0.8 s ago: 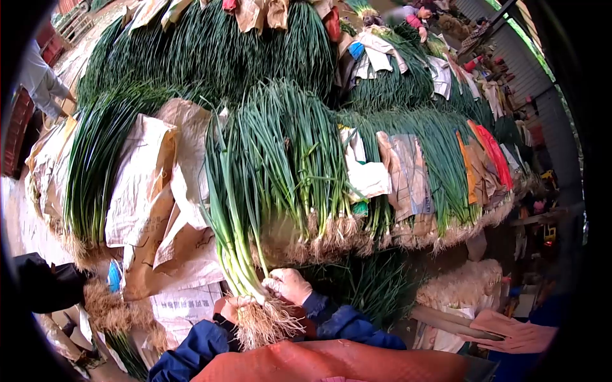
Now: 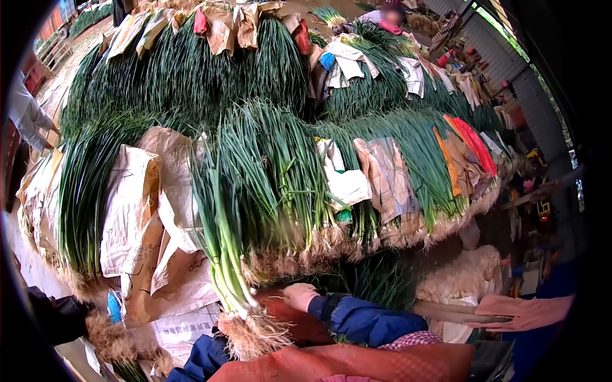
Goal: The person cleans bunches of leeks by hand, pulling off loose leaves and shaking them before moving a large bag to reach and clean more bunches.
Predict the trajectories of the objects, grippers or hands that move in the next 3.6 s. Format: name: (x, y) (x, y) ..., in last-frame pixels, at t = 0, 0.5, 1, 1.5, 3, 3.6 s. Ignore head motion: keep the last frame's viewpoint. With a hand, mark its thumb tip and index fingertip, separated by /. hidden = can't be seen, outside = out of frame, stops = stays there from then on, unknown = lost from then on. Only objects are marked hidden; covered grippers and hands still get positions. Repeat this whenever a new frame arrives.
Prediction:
small bunch of leeks: hidden (268, 192) (260, 218) (254, 248) hidden hidden
small bunch of leeks: hidden hidden hidden hidden (277, 204) (278, 233)
right hand: (284, 301)/(289, 296) (285, 234)/(291, 231) (275, 278)/(283, 269) (266, 285)/(263, 286) (272, 249)/(271, 248) (281, 278)/(278, 277)

